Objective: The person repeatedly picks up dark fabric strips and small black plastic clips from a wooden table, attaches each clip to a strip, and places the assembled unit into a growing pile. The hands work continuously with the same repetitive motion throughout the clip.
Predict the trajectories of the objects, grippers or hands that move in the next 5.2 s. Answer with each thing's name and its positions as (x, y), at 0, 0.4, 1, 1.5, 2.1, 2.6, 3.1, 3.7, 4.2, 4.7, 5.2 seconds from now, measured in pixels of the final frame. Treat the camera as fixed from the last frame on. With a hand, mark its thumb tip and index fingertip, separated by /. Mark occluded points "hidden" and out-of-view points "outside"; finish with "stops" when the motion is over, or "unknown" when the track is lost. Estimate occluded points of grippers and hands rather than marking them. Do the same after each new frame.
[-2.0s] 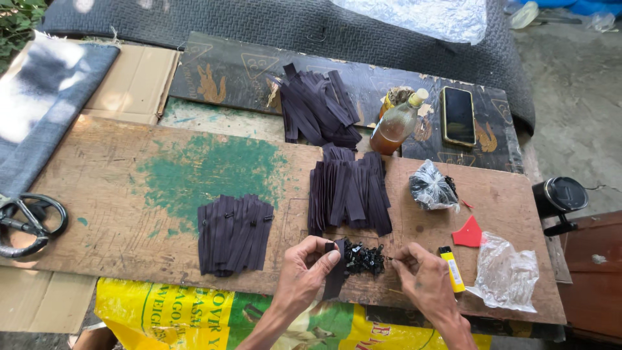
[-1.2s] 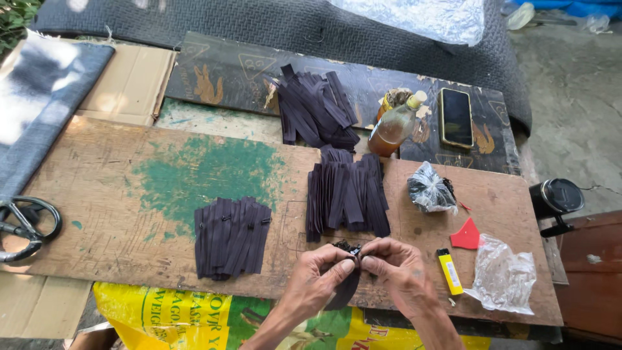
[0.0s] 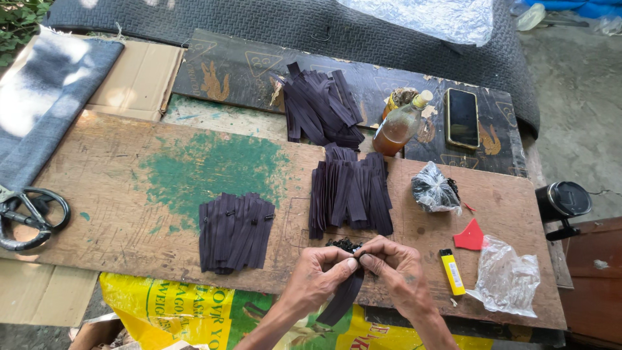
dark zipper strip: (345, 294) (343, 273) (356, 267) (359, 270) (360, 270) (359, 275) (358, 277) (357, 279) (357, 279) (356, 288) (357, 282)
small black zipper slider: (356, 256) (349, 244) (357, 250) stops
left hand: (354, 264)/(358, 266) (346, 249)/(349, 255) (355, 258)/(354, 263) (358, 263)/(355, 268) (359, 260)/(357, 263) (357, 257)/(359, 263) (356, 258)/(358, 265) (355, 257)/(359, 260) (355, 261)/(358, 265) (354, 257)/(356, 261) (353, 256)/(358, 260)
right hand: (362, 259)/(358, 255) (364, 252)/(360, 232) (371, 266)/(366, 234) (369, 269)/(366, 236) (371, 264)/(368, 250) (369, 264)/(362, 254) (369, 265)/(360, 256) (367, 263)/(365, 251) (369, 265)/(359, 255) (367, 265)/(358, 255) (367, 266)/(364, 248)

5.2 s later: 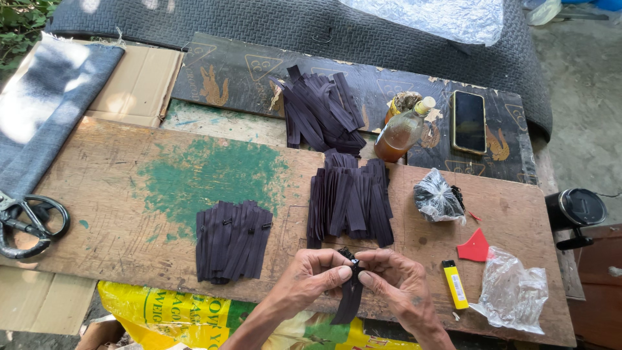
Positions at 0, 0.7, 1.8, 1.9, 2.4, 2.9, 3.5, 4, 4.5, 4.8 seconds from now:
right hand: (362, 278)/(360, 259) (364, 280)/(362, 260) (365, 281)/(364, 271) (364, 279)/(362, 272) (364, 280)/(370, 276) (364, 277)/(365, 275) (366, 277)/(372, 273) (366, 276)/(368, 272) (361, 271)/(363, 272) (367, 274)/(376, 254)

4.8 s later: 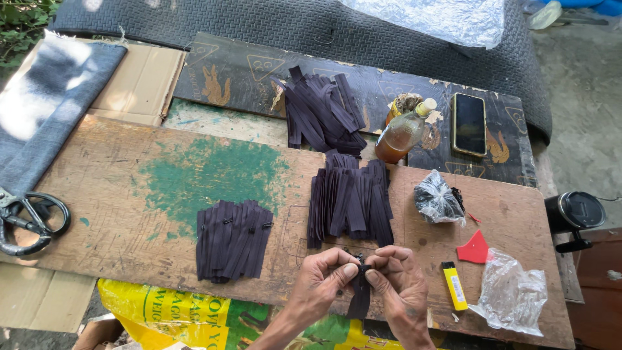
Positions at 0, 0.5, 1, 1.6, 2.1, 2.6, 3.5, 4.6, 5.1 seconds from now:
dark zipper strip: (360, 292) (353, 278) (348, 282) (356, 282) (354, 280) (351, 284) (354, 284) (363, 282) (357, 263)
small black zipper slider: (363, 266) (357, 259) (352, 265) (358, 265) (359, 266) (359, 266) (364, 261) (375, 255) hidden
left hand: (355, 267)/(359, 268) (353, 256)/(351, 267) (351, 253)/(347, 262) (355, 252)/(354, 262) (350, 250)/(356, 259) (357, 271)/(361, 246) (359, 274)/(356, 246) (373, 263)/(380, 253) (358, 226)/(362, 239)
right hand: (368, 274)/(378, 254) (367, 273)/(377, 262) (357, 272)/(360, 265) (361, 274)/(363, 274) (364, 269)/(361, 270) (364, 270)/(364, 265) (368, 259)/(369, 258) (379, 250)/(381, 250) (378, 253)/(369, 251)

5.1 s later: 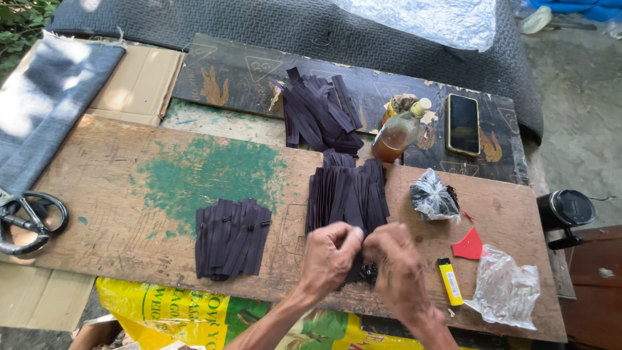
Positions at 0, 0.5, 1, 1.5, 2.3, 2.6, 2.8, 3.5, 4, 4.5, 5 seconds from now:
dark zipper strip: (356, 261) (336, 241) (363, 278) (353, 281) (352, 280) (352, 277) (321, 264) (333, 283) (336, 286) (336, 286) (341, 293)
small black zipper slider: hidden hidden hidden (357, 256) (356, 255) (358, 254) (390, 242) hidden hidden hidden hidden
small black zipper slider: hidden hidden hidden hidden hidden hidden hidden hidden hidden (358, 256) (370, 260)
left hand: (357, 224)/(361, 237) (324, 207)/(336, 213) (341, 279)/(345, 279) (355, 269)/(351, 253) (354, 260)/(351, 263) (352, 267)/(355, 263) (326, 256)/(329, 252) (339, 260)/(341, 263) (340, 262)/(345, 263) (340, 262)/(344, 263) (348, 269)/(351, 269)
right hand: (376, 250)/(368, 249) (354, 265)/(358, 241) (379, 249)/(380, 245) (365, 265)/(362, 258) (368, 256)/(363, 253) (366, 253)/(361, 252) (393, 247)/(391, 240) (363, 256)/(358, 248) (362, 255)/(360, 250) (368, 258)/(362, 251) (376, 257)/(372, 251)

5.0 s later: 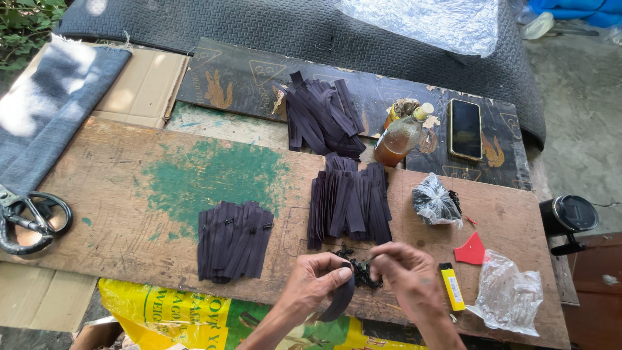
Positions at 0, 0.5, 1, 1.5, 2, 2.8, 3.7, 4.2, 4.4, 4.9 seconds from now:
dark zipper strip: (341, 294) (348, 297) (345, 302) (345, 301) (343, 305) (348, 282) (355, 283) (352, 287) stops
small black zipper slider: (370, 261) (361, 267) (359, 269) (358, 270) (358, 269) (351, 260) (355, 265) stops
left hand: (348, 270)/(351, 270) (354, 272)/(358, 278) (356, 274)/(357, 280) (355, 274)/(356, 280) (354, 272)/(356, 278) (347, 266)/(348, 274) (352, 277)/(349, 283) (352, 274)/(354, 277) stops
right hand: (376, 258)/(372, 252) (372, 269)/(368, 261) (367, 272)/(364, 267) (367, 268)/(363, 264) (364, 271)/(362, 267) (362, 274)/(362, 247) (361, 282)/(362, 254) (363, 281)/(362, 265) stops

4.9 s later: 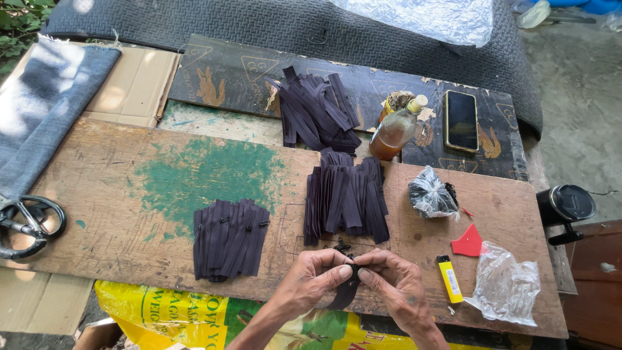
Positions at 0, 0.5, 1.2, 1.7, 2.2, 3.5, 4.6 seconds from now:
dark zipper strip: (347, 288) (347, 288) (355, 286) (358, 286) (356, 287) (347, 287) (258, 240)
left hand: (349, 270)/(353, 270) (349, 270)/(353, 268) (353, 269)/(355, 272) (355, 270)/(358, 268) (355, 269)/(357, 270) (347, 246)/(349, 257) (272, 234)/(268, 222)
right hand: (363, 275)/(359, 263) (363, 274)/(359, 261) (364, 274)/(361, 266) (368, 272)/(378, 262) (365, 273)/(367, 271) (356, 270)/(357, 271) (355, 222)/(354, 214)

